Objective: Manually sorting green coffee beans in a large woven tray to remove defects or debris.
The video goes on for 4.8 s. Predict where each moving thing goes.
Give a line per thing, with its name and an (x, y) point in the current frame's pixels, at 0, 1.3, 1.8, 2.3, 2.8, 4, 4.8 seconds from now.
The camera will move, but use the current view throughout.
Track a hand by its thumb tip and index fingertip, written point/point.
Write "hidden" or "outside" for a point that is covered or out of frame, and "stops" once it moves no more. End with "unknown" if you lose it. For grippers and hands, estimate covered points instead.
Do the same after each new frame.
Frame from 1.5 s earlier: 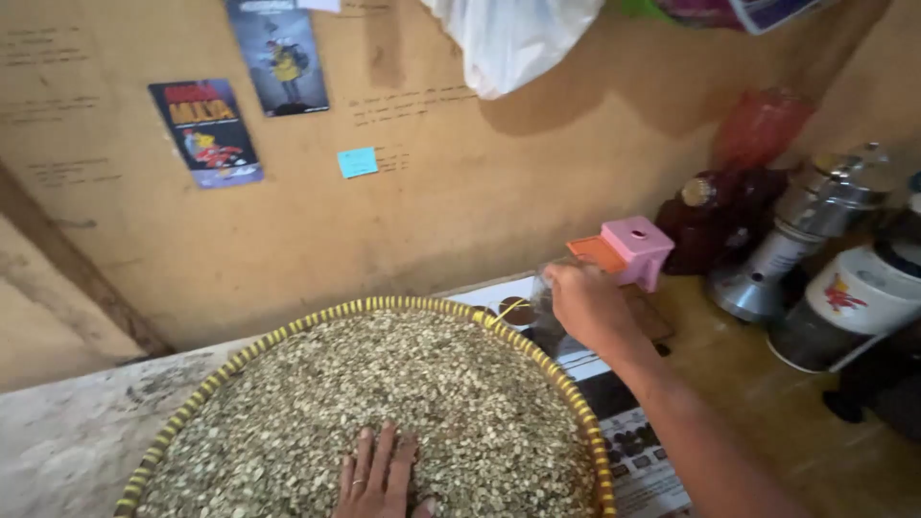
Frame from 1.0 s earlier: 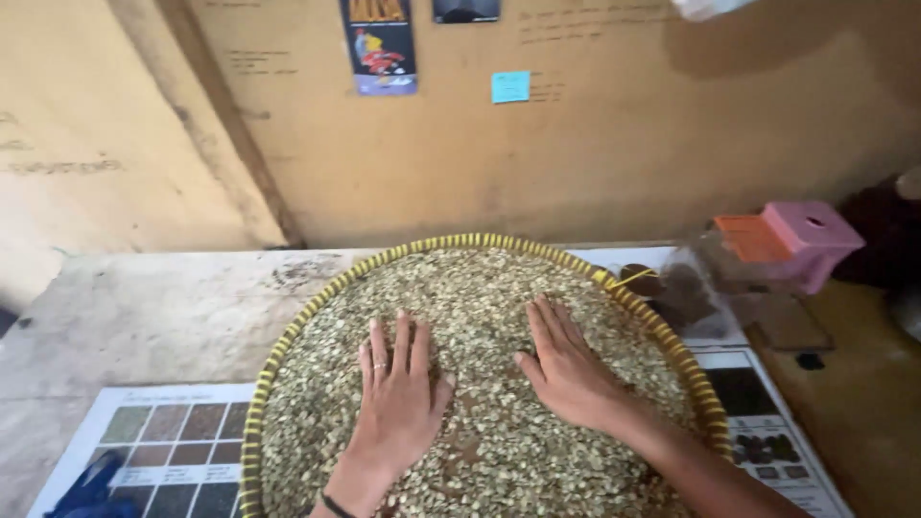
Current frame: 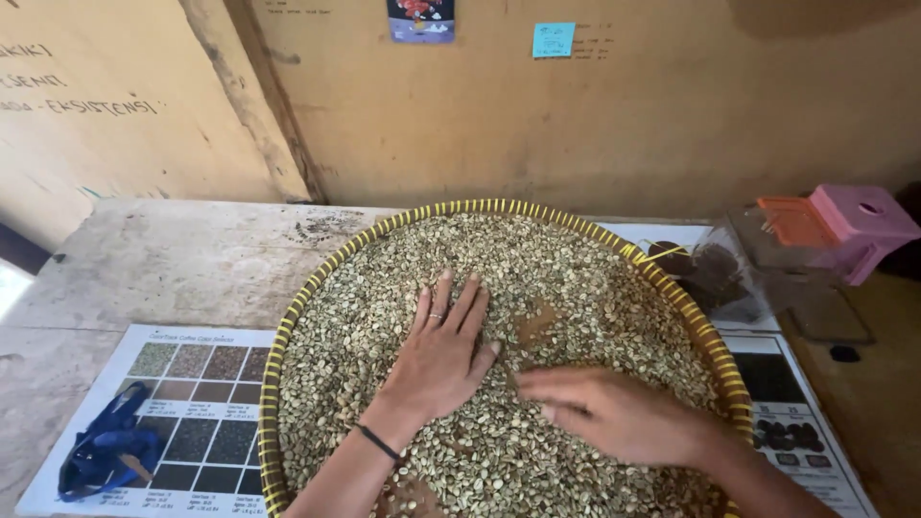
green coffee beans: (501, 367) (502, 354) (496, 346) (489, 343) (490, 343) (494, 346) (497, 349)
left hand: (504, 344)/(489, 286) (471, 320)/(499, 279) (464, 319)/(480, 310) (455, 309)/(463, 301) (463, 321)/(467, 314) (462, 307)/(457, 307) (463, 300)/(484, 308)
right hand: (544, 409)/(512, 393) (552, 303)/(517, 289) (525, 309)/(499, 300) (519, 307)/(508, 306) (494, 321)/(488, 318) (549, 314)/(540, 325) (543, 334)/(536, 336)

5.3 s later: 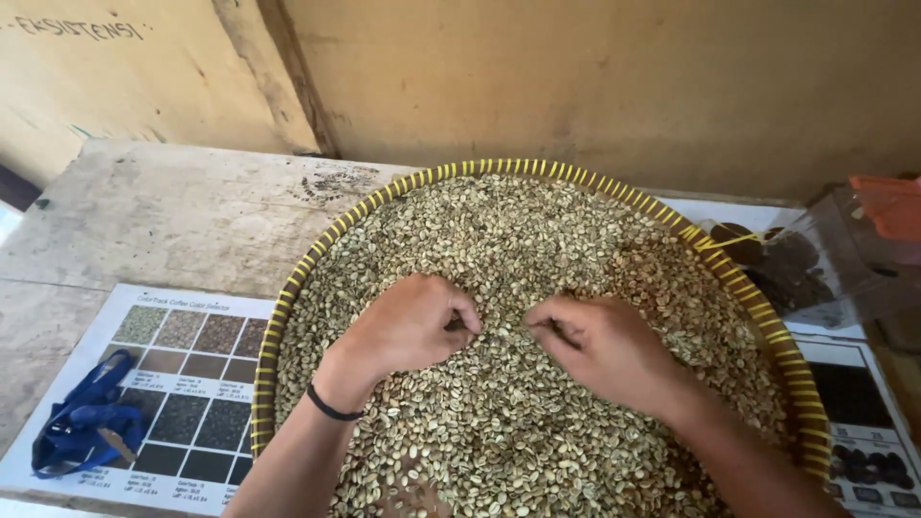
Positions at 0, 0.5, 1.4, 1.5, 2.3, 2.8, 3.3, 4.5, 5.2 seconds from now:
left hand: (471, 331)/(475, 331) (476, 339)/(479, 335) (477, 341)/(479, 337) (478, 342)/(480, 340) (470, 345)/(459, 351) (467, 286)/(476, 301) (448, 338)/(462, 354) (470, 289)/(478, 306) (517, 347)/(531, 343)
right hand: (546, 336)/(528, 330) (504, 343)/(491, 345) (513, 331)/(498, 331) (524, 322)/(511, 320) (508, 344)/(500, 338) (515, 360)/(511, 357) (532, 328)/(513, 332) (544, 350)/(541, 341) (565, 340)/(544, 327)

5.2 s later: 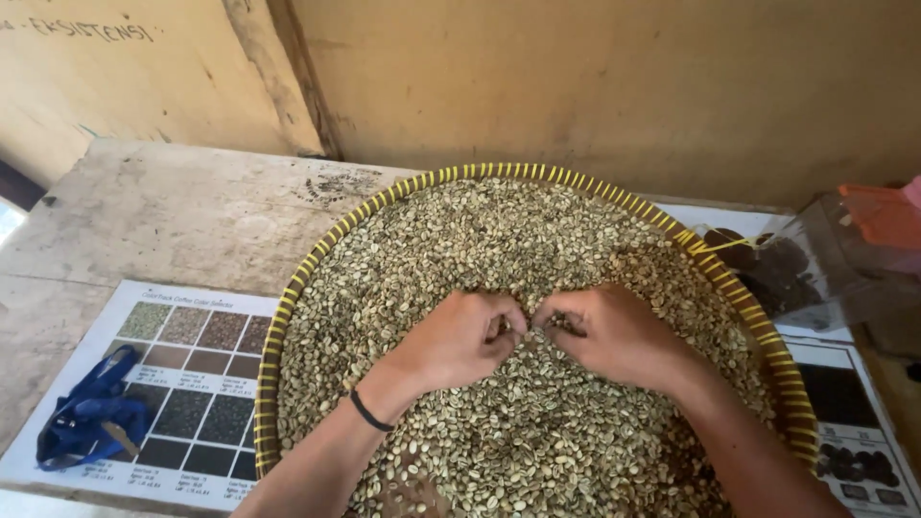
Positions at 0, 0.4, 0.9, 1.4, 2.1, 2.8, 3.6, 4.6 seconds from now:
left hand: (511, 347)/(525, 342) (489, 343)/(496, 339) (497, 348)/(503, 348) (499, 360)/(496, 362) (495, 367)/(480, 377) (500, 305)/(512, 319) (542, 367)/(551, 362) (540, 373)/(532, 380)
right hand: (558, 340)/(537, 328) (552, 339)/(533, 328) (549, 335)/(531, 329) (553, 328)/(537, 321) (549, 324)/(538, 327) (558, 369)/(546, 353) (576, 373)/(568, 360) (570, 367)/(560, 351)

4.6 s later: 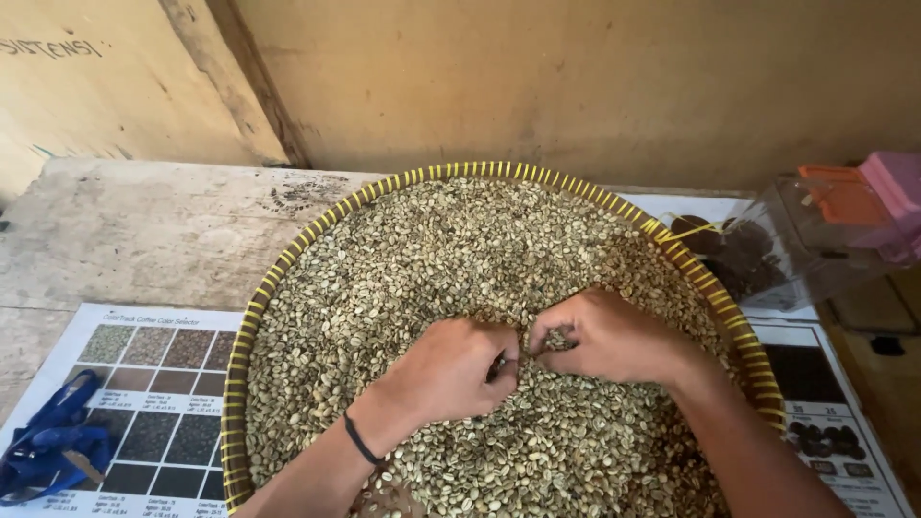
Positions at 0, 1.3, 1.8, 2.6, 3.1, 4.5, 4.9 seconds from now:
left hand: (512, 370)/(506, 378) (480, 328)/(482, 323) (460, 295)/(465, 280) (485, 310)/(493, 308) (475, 310)/(480, 311) (455, 255)/(464, 274) (450, 271)/(465, 287)
right hand: (543, 362)/(534, 346) (535, 323)/(526, 314) (561, 289)/(548, 295) (531, 292)/(521, 290) (526, 296)/(508, 296) (513, 365)/(507, 355) (495, 367)/(490, 362)

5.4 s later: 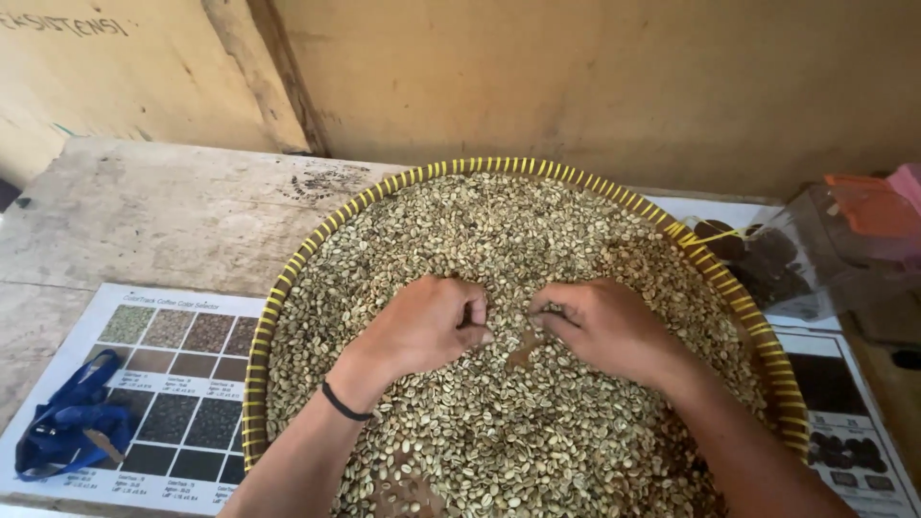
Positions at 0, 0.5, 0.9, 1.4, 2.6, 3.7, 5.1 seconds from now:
left hand: (486, 342)/(479, 334) (479, 327)/(479, 318) (483, 316)/(485, 311) (516, 344)/(523, 333) (519, 340)/(513, 349) (520, 342)/(509, 349) (507, 344)/(503, 349)
right hand: (546, 324)/(529, 317) (569, 304)/(555, 296) (589, 295)/(577, 281) (569, 319)/(557, 308) (556, 331)/(534, 311) (561, 342)/(544, 326) (582, 292)/(586, 324)

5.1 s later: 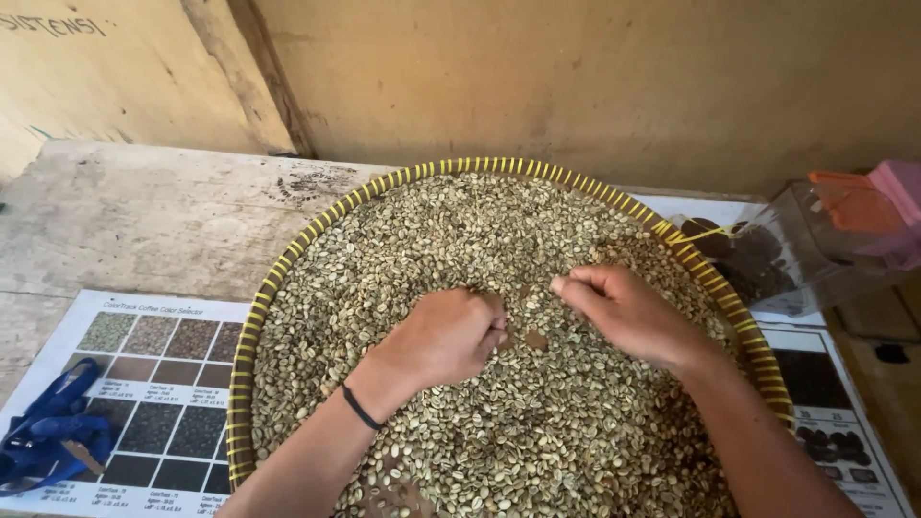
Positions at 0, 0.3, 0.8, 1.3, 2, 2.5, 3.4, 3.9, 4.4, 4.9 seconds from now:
left hand: (495, 346)/(491, 350) (494, 344)/(481, 351) (493, 283)/(497, 301) (500, 303)/(520, 315) (504, 346)/(498, 355) (505, 344)/(501, 349) (512, 349)/(511, 355) (501, 321)/(504, 317) (505, 348)/(499, 348) (455, 243)/(473, 272)
right hand: (569, 292)/(573, 324) (567, 324)/(565, 330) (562, 330)/(564, 329) (579, 301)/(569, 310) (564, 328)/(545, 328) (550, 349)/(539, 340) (563, 321)/(562, 328) (573, 313)/(545, 316) (564, 303)/(549, 317) (553, 318)/(531, 299)

